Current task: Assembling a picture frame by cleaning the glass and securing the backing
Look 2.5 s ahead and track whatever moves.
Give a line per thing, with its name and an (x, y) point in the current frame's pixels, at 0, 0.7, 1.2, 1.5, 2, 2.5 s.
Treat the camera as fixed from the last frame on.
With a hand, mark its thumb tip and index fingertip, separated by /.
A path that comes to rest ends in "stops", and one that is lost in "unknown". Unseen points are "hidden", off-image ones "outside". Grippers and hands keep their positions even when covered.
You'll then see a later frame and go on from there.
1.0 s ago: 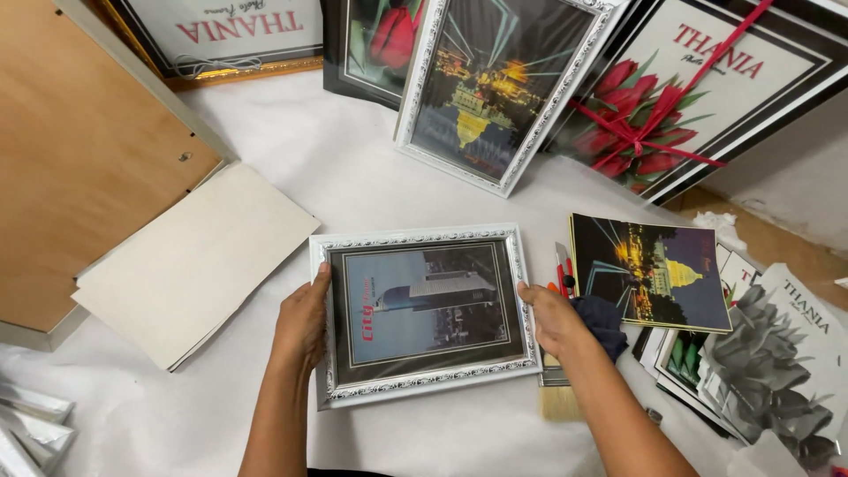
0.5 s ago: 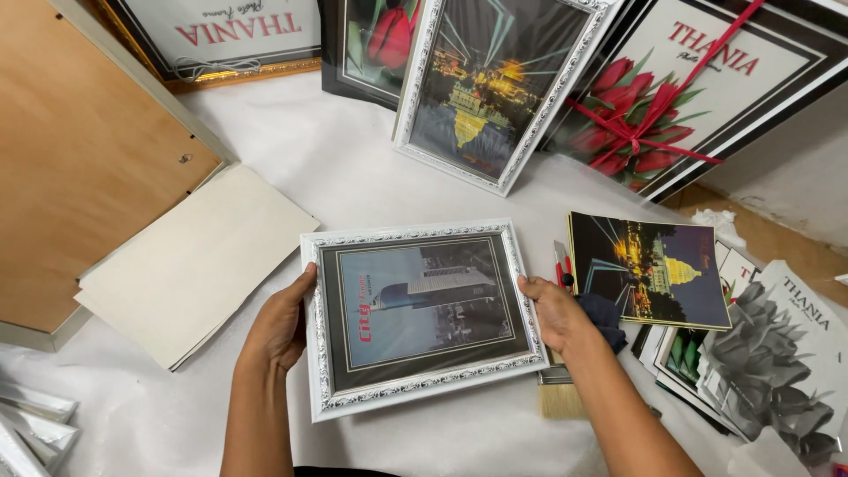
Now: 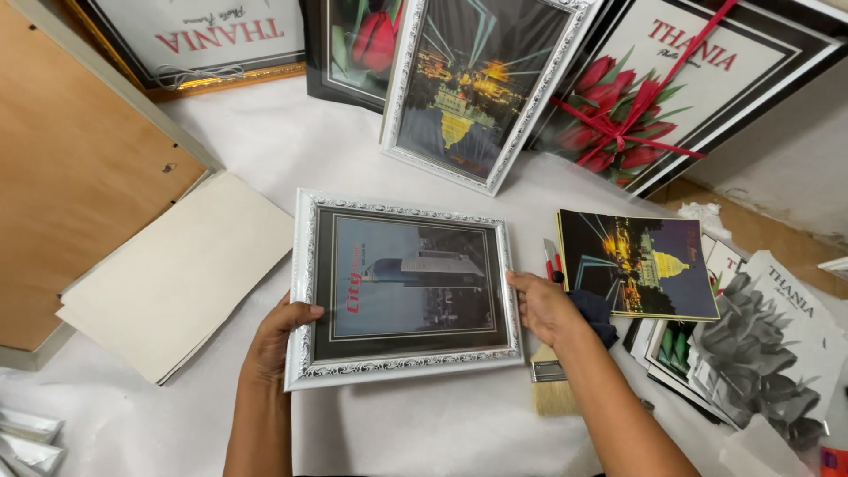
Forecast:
white ornate picture frame with city tower print: (408, 288) (412, 292) (409, 302) stops
dark blue cleaning cloth: (592, 318) (592, 318) (592, 318) (522, 361) (473, 319) (381, 339)
left hand: (314, 318)/(318, 273) (340, 326)/(335, 266) (302, 279)/(313, 283) (310, 270)/(308, 281) (321, 271)/(329, 284) (318, 271)/(336, 283)
right hand: (510, 275)/(508, 275) (533, 296)/(539, 289) (526, 299)/(536, 287) (516, 305)/(527, 289) (519, 296)/(516, 286) (390, 394)/(369, 357)

